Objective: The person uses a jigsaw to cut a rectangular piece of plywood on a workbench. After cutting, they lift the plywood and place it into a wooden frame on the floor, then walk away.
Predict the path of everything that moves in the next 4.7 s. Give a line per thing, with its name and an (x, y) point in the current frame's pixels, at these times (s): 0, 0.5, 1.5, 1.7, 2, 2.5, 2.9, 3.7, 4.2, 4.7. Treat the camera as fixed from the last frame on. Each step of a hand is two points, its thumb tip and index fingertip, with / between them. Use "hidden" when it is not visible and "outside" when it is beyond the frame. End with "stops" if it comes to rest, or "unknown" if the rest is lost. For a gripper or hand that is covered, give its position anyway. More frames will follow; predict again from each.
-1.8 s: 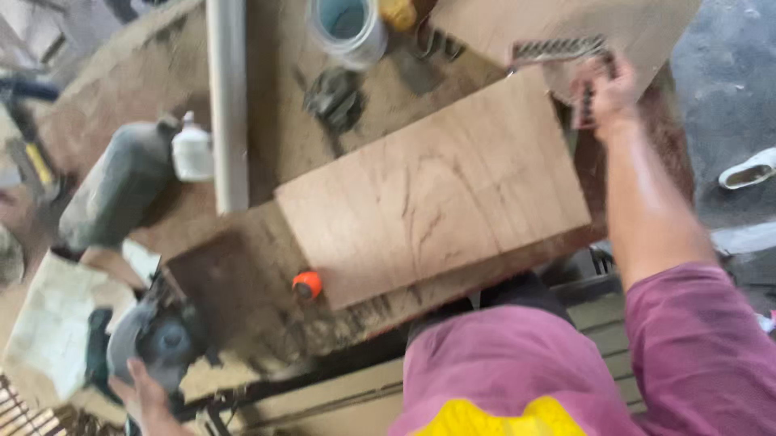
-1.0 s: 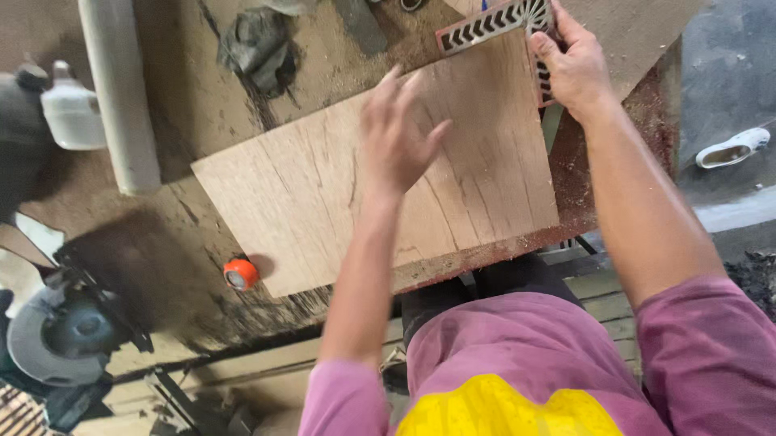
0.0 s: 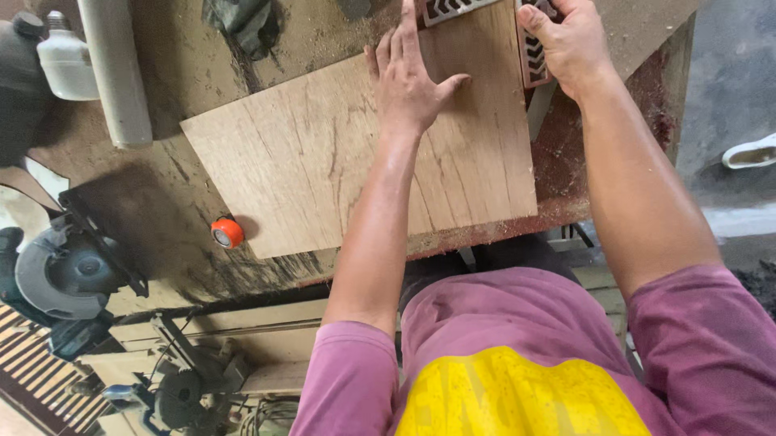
rectangular plywood panel: (376, 143) (376, 143) (376, 143) (376, 143) (376, 143) (370, 152) (371, 149) (361, 140) (350, 151) outside
L-shaped corner square: (524, 22) (534, 49) (512, 256) (519, 257) (520, 226) (532, 198) (532, 195) (603, 135) hidden hidden
left hand: (466, 82)/(416, 1) (471, 75)/outside (452, 245)/(455, 224) (457, 258)/(457, 236) (463, 237)/(460, 220) (435, 209)/(444, 206) (435, 207)/(447, 205) (382, 196)/(400, 194) (356, 212)/(369, 202) (493, 222)/(494, 183)
right hand: (521, 14)/(520, 0) (523, 13)/(518, 21) (536, 251)/(538, 242) (550, 247)/(562, 221) (532, 222)/(544, 196) (545, 189)/(552, 157) (540, 185)/(553, 155) (601, 124)/(611, 86) (539, 102)/(590, 35) (666, 204)/(699, 167)

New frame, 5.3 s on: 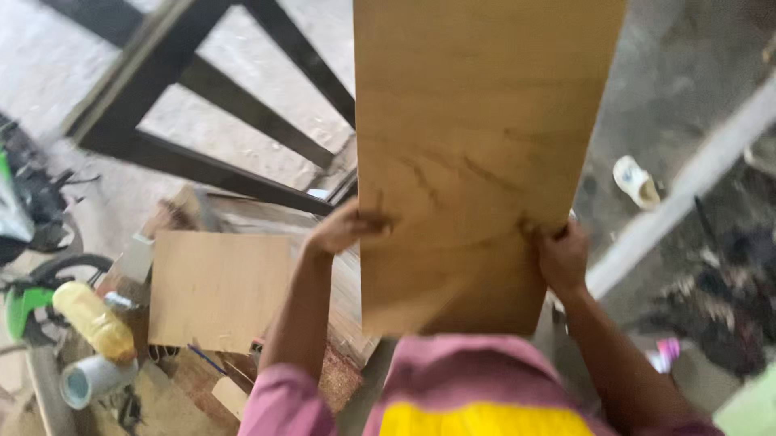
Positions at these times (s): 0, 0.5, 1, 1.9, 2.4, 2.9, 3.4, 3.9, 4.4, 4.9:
rectangular plywood panel: (473, 157) outside outside outside outside outside outside outside outside outside
left hand: (383, 227)/(397, 215) (460, 49)/(463, 49) outside outside outside outside outside outside outside outside
right hand: (528, 216)/(532, 214) (671, 74)/(660, 71) unknown

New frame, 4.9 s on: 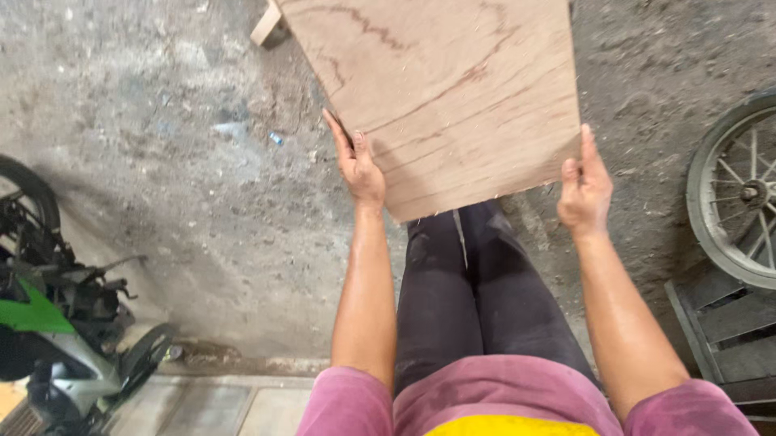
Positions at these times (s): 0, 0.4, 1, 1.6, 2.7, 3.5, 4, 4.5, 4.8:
rectangular plywood panel: (443, 48) (438, 9) (441, 8) (440, 7) (449, 36) (441, 26) outside outside (422, 1)
left hand: (359, 122)/(322, 99) (384, 173)/(361, 153) (391, 174)/(366, 154) (389, 172)/(363, 150) (353, 176)/(370, 146) (351, 108)/(359, 106) (313, 46)/(315, 49) outside outside
right hand: (565, 153)/(585, 119) (549, 103)/(585, 57) (559, 101)/(596, 52) (561, 104)/(593, 59) (553, 99)/(586, 49) (541, 89)/(584, 46) (536, 80)/(582, 30) (610, 102)/(663, 102) (575, 124)/(556, 133)

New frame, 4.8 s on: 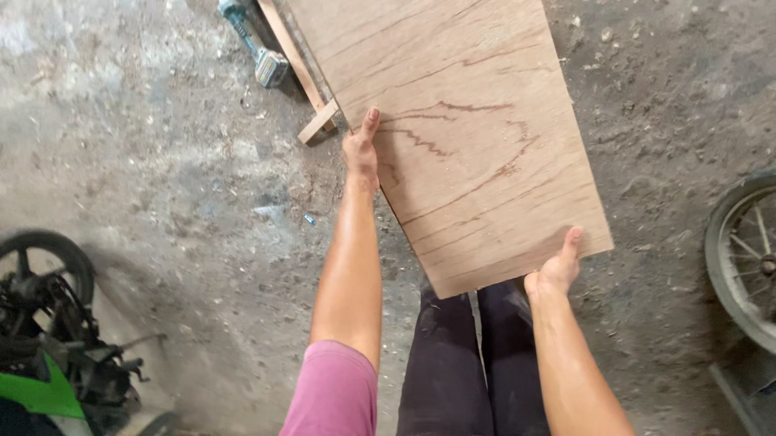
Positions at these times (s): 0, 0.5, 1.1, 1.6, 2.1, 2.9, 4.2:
rectangular plywood panel: (455, 121) (476, 179) (460, 215) (456, 218) (469, 223) (470, 221) (462, 233)
left hand: (378, 86)/(374, 87) (383, 228)/(397, 205) (390, 275)/(398, 254) (394, 278)/(403, 266) (320, 179)/(285, 164) (319, 186)/(282, 174) (307, 140)/(301, 126)
right hand: (589, 209)/(572, 216) (666, 181)/(656, 177) (594, 145)/(604, 142) (617, 140)/(605, 146) (612, 150)/(644, 115) (610, 141)/(639, 117) (646, 150)/(635, 143)

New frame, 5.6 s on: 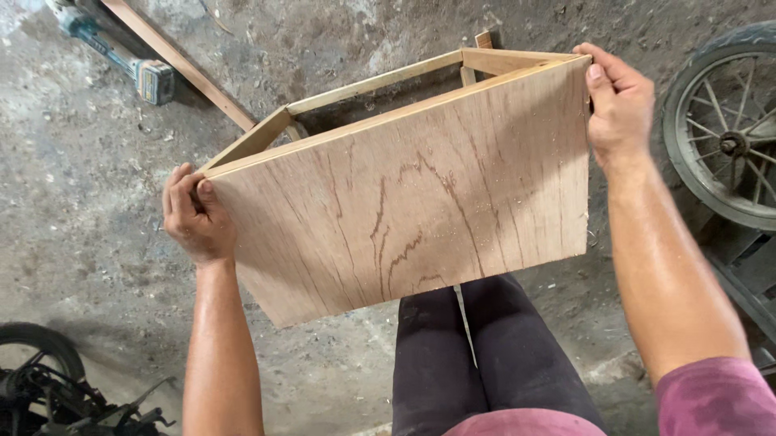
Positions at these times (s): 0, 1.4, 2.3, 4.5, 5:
rectangular plywood panel: (412, 200) (370, 204) (391, 193) (430, 182) (424, 181)
left hand: (200, 144)/(194, 146) (245, 288)/(244, 286) (219, 253)/(202, 242) (191, 162)/(198, 152) (323, 266)/(275, 243)
right hand: (586, 50)/(580, 28) (550, 249)/(551, 232) (571, 172)/(585, 145) unknown

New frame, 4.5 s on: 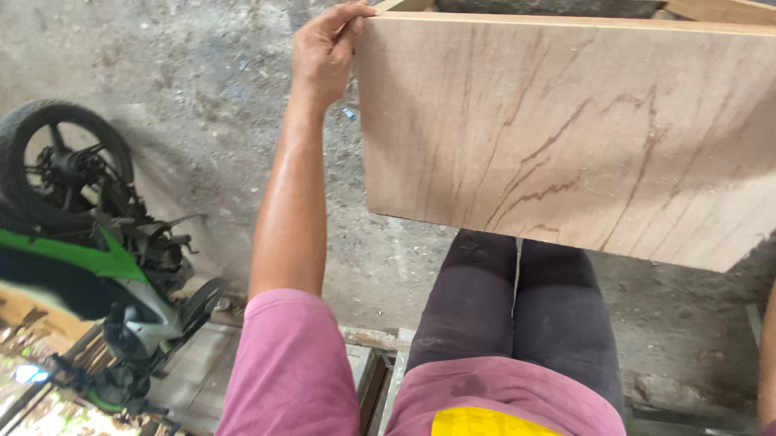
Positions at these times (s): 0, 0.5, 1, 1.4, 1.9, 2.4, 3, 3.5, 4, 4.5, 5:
rectangular plywood panel: (576, 143) (580, 139) (557, 70) (557, 70) (557, 70) (557, 70) (557, 70) (595, 53) (568, 88) stops
left hand: (364, 10)/(375, 0) (447, 186)/(419, 142) (393, 256)/(376, 266) (588, 429)/(647, 403) (500, 418)/(491, 370) (439, 412)/(465, 390) (464, 386)/(456, 387) (542, 235)/(495, 142) (549, 214)/(512, 112) (538, 208)/(502, 115) (542, 208)/(504, 111)

